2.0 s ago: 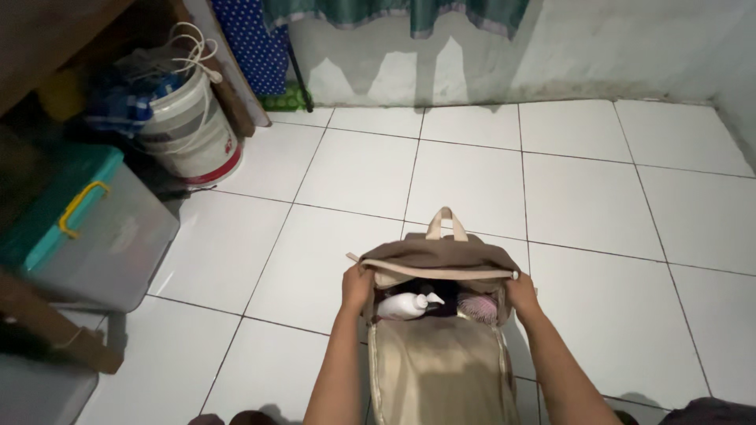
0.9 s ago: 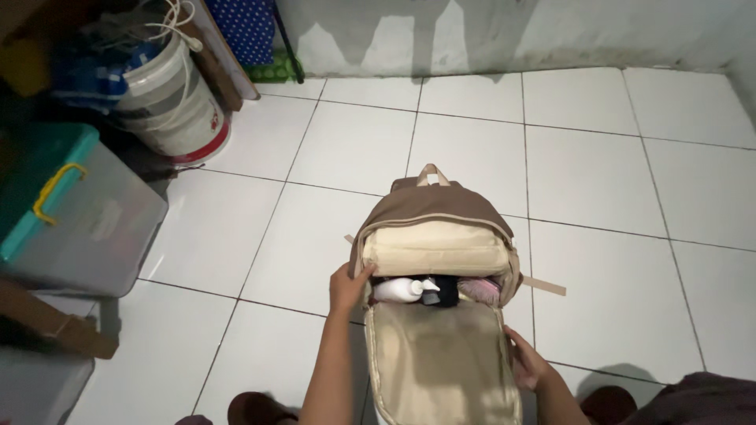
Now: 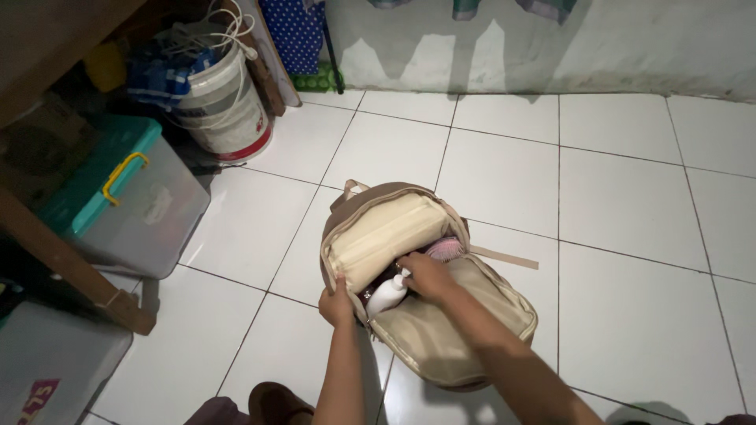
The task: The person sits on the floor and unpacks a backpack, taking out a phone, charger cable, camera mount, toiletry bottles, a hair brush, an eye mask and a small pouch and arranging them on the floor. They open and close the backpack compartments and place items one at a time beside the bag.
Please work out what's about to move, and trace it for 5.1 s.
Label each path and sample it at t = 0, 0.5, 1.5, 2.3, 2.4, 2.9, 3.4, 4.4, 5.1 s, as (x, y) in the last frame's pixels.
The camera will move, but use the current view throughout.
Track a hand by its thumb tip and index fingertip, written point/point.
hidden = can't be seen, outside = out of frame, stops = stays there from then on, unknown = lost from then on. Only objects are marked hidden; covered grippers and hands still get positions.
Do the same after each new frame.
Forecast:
white pump bottle with pink label: (387, 295) (429, 265) (521, 261) (487, 255) (494, 251) stops
pink hairbrush: (444, 249) (444, 249) (444, 249) (444, 249) (444, 249) (435, 252) (527, 253) (538, 257) (523, 245)
left hand: (341, 272)/(341, 283) (414, 255)/(392, 225) (514, 355)/(507, 309) (496, 352)/(497, 331) (499, 349)/(498, 328) (494, 343)/(498, 323) (502, 296)/(487, 268) (503, 302)/(495, 278) (487, 288)/(486, 275)
right hand: (403, 282)/(399, 266) (440, 236)/(441, 224) (521, 276)/(510, 277) (495, 254)/(496, 249) (464, 256)/(464, 249) (444, 252)/(439, 236) (528, 257)/(530, 238) (528, 282)/(521, 285) (517, 262)/(518, 263)

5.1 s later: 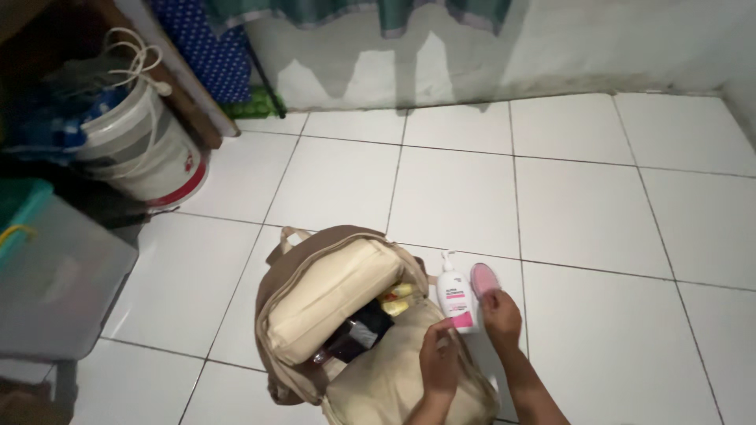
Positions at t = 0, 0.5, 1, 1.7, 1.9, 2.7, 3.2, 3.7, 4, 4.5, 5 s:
yellow bottle with red flower: (402, 290) (422, 297) (448, 305) (486, 318) (501, 304) (480, 312) (487, 321) stops
yellow bottle with red flower: (396, 306) (396, 306) (396, 306) (396, 306) (396, 306) (396, 306) (401, 301) (406, 296) (452, 316) (470, 310) (514, 326)
left hand: (453, 339)/(449, 323) (402, 316)/(403, 306) (427, 312)/(415, 294) (472, 332)/(467, 319) (464, 332)/(452, 311) (392, 310)/(387, 299) (350, 300)/(345, 294) (367, 287)/(362, 279) (438, 330)/(431, 293) (477, 327)/(467, 305) (458, 338)/(451, 321)
right hand: (483, 298)/(485, 297) (394, 307)/(394, 301) (455, 295)/(459, 296) (481, 342)/(473, 326) (497, 318)/(493, 313) (482, 303)/(486, 296) (398, 308)/(398, 304) (410, 299)/(419, 285) (459, 306)/(463, 302) (486, 334)/(474, 321) (512, 332)/(517, 336)

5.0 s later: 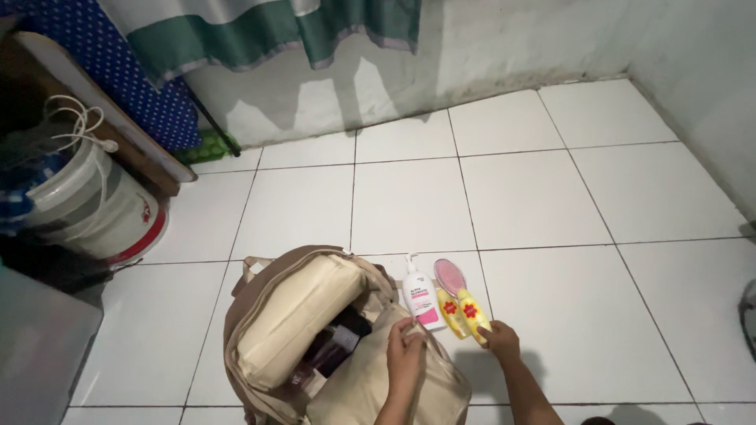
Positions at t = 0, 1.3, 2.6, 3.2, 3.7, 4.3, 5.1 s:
small pink perfume bottle: (305, 378) hidden (404, 318) (461, 301) (491, 287) (478, 277) (478, 277)
black pouch: (338, 341) (338, 341) (338, 341) (338, 341) (345, 334) (342, 324) (359, 327)
left hand: (420, 336)/(412, 321) (222, 343)/(221, 336) (400, 334)/(399, 308) (425, 342)/(404, 312) (341, 346)/(335, 341) (346, 348)/(319, 306) (345, 334)/(321, 313)
right hand: (473, 321)/(479, 324) (310, 391)/(309, 377) (421, 304)/(411, 285) (467, 313)/(465, 287) (482, 285)/(499, 283) (496, 298)/(509, 295) (442, 308)/(430, 312)

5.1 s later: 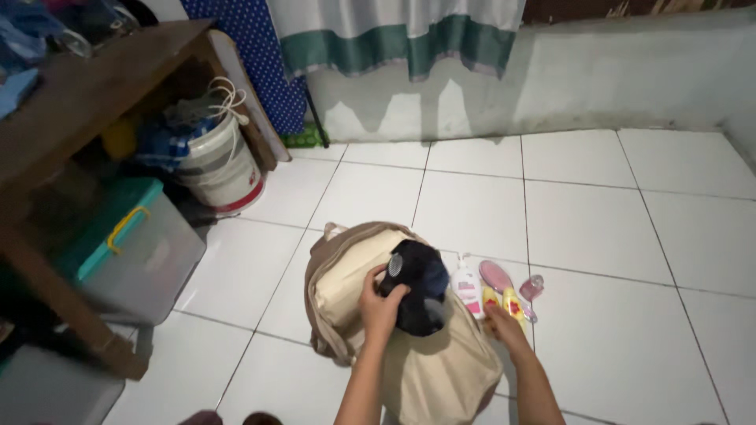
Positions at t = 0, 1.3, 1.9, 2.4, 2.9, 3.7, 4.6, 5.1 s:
brown backpack with beige lining: (387, 307) (380, 303) (374, 311) (373, 311) (368, 315) (367, 315) (382, 314) (382, 313)
black pouch: (416, 288) (496, 360) stops
left hand: (405, 289)/(387, 270) (439, 374)/(444, 362) (355, 326)/(358, 323) (355, 322)/(355, 322) (354, 317)/(358, 313) (346, 310)/(350, 307) (375, 304)/(379, 290) (440, 275)/(438, 269)
right hand: (487, 300)/(475, 304) (531, 346)/(540, 350) (442, 323)/(447, 325) (434, 322)/(429, 321) (442, 299)/(439, 303) (432, 281)/(431, 281) (438, 263)/(440, 267) (449, 270)/(449, 276)

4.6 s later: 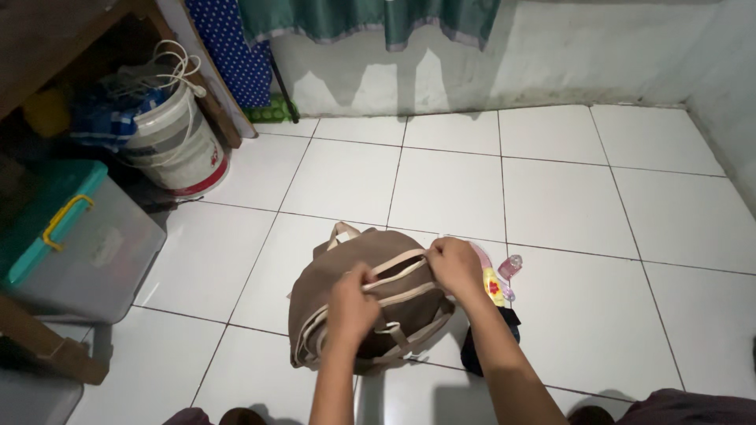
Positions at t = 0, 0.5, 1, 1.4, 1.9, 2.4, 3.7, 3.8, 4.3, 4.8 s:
brown backpack with beige lining: (369, 300) (368, 300) (368, 307) (365, 306) (371, 314) (375, 319) (372, 315) (372, 314) (387, 313) (385, 311)
left hand: (365, 295)/(368, 280) (432, 263)/(430, 256) (417, 267)/(413, 265) (406, 269)/(398, 274) (407, 289)/(403, 275) (410, 272)/(405, 273) (431, 282)/(420, 284) (430, 284)/(419, 282) (382, 278)/(379, 277) (340, 292)/(340, 295)
right hand: (429, 250)/(430, 253) (440, 256)/(439, 262) (431, 273)/(436, 268) (429, 275)/(432, 271) (430, 277)/(427, 271) (432, 274)/(431, 277) (438, 285)/(441, 278) (437, 286)/(441, 279) (450, 281)/(455, 274) (399, 294)/(399, 276)

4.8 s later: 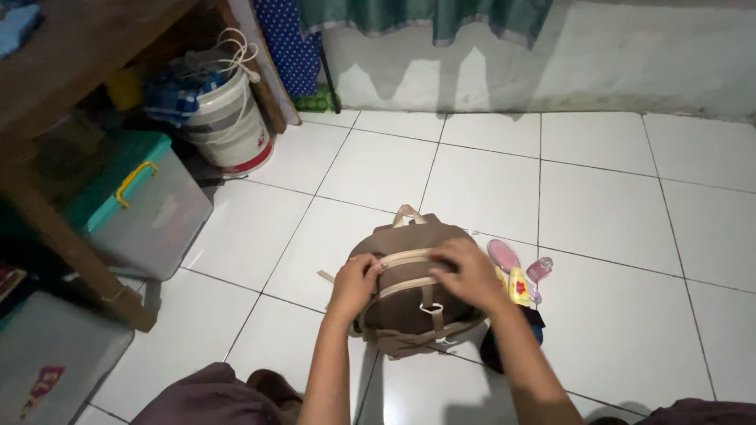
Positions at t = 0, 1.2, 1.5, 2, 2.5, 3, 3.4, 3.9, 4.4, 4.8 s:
brown backpack with beige lining: (418, 286) (417, 277) (416, 281) (431, 281) (415, 271) (387, 261) stops
black pouch: (508, 340) (508, 340) (508, 340) (508, 340) (508, 340) (508, 340) (513, 335) (514, 335) (480, 312) (495, 323)
left hand: (377, 263)/(377, 267) (352, 324)/(355, 328) (361, 326)/(361, 331) (394, 313)/(356, 281) (367, 250)/(355, 257) (414, 297)/(400, 259) (395, 291)/(400, 264) (413, 307)/(400, 283) (458, 286)/(458, 269) (472, 296)/(466, 286)
right hand: (433, 272)/(435, 256) (399, 248)/(403, 242) (395, 251)/(400, 245) (501, 300)/(509, 254) (469, 249)/(480, 253) (456, 260)/(461, 251) (507, 332)/(542, 315) (498, 334)/(540, 347) (494, 334)/(494, 298) (519, 343)/(501, 303)

